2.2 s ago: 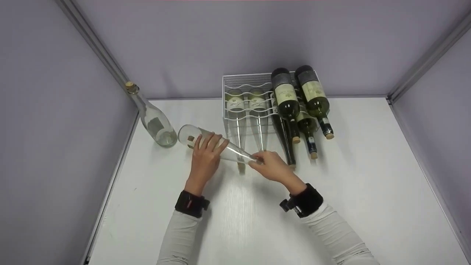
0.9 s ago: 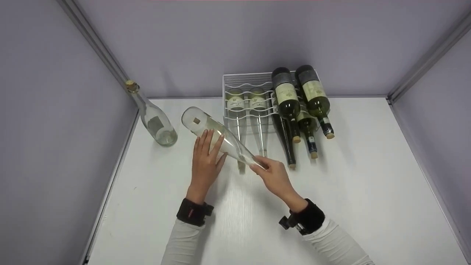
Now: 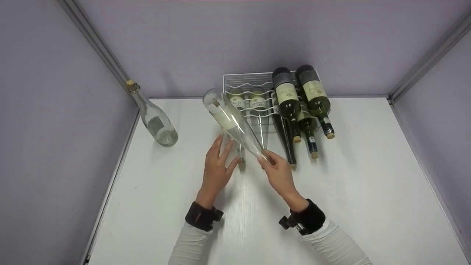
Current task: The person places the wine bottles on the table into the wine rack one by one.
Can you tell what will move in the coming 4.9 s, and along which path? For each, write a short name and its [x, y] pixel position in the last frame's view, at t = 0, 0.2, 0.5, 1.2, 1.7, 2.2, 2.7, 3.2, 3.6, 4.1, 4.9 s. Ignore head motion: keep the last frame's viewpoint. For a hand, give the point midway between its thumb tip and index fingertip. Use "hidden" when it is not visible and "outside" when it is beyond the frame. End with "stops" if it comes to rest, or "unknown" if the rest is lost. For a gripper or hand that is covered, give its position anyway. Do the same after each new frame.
clear wine bottle with white and yellow label: [235, 124] [240, 121] [248, 119] [264, 113] [266, 112] [262, 110] [262, 106] stops
left hand: [235, 149] [238, 149] [240, 149] [245, 145] stops
right hand: [258, 154] [260, 153] [264, 151] [273, 143] [272, 138] [266, 135] [267, 133] [262, 143] [262, 139] stops

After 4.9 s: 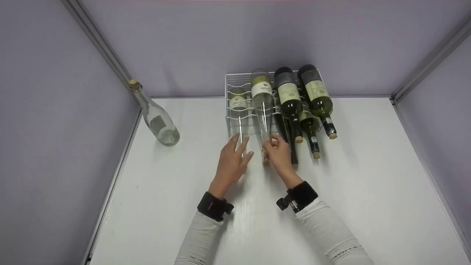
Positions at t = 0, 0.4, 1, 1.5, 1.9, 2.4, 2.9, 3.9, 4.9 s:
clear wine bottle with black label: [155, 117] [155, 117] [155, 117] [155, 117] [155, 117] [155, 117] [155, 117] [155, 116] [170, 118]
left hand: [248, 144] [247, 145] [232, 146] [208, 143] [190, 139] [163, 135] [145, 120] [151, 114] [170, 119]
right hand: [265, 138] [265, 137] [268, 136] [261, 135] [254, 135] [245, 139] [240, 142] [235, 146] [234, 146]

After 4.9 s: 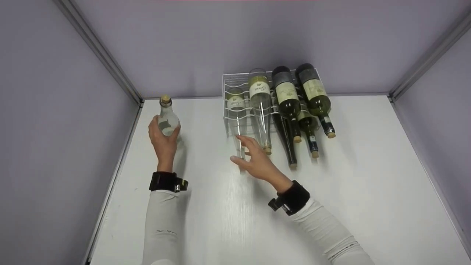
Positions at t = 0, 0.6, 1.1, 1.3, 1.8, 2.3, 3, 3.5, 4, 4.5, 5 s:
clear wine bottle with black label: [168, 120] [190, 126] [202, 129] [204, 131] [207, 132] [210, 129] [220, 123] [228, 118] [238, 115] stops
left hand: [167, 121] [190, 125] [203, 131] [206, 133] [214, 137] [219, 137] [223, 136] [224, 136] [232, 138] [229, 139] [226, 140]
right hand: [232, 147] [232, 146] [232, 142] [231, 144] [231, 151] [231, 152] [233, 152] [238, 149] [245, 147] [247, 145] [244, 138]

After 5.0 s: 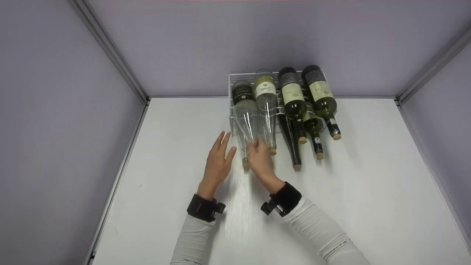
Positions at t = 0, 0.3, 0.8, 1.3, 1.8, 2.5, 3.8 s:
clear wine bottle with black label: [247, 115] [245, 115] [243, 114] [242, 114] [243, 110] [243, 105] [243, 104]
right hand: [249, 138] [246, 138] [241, 137] [240, 142] [242, 139] [244, 133] [246, 129]

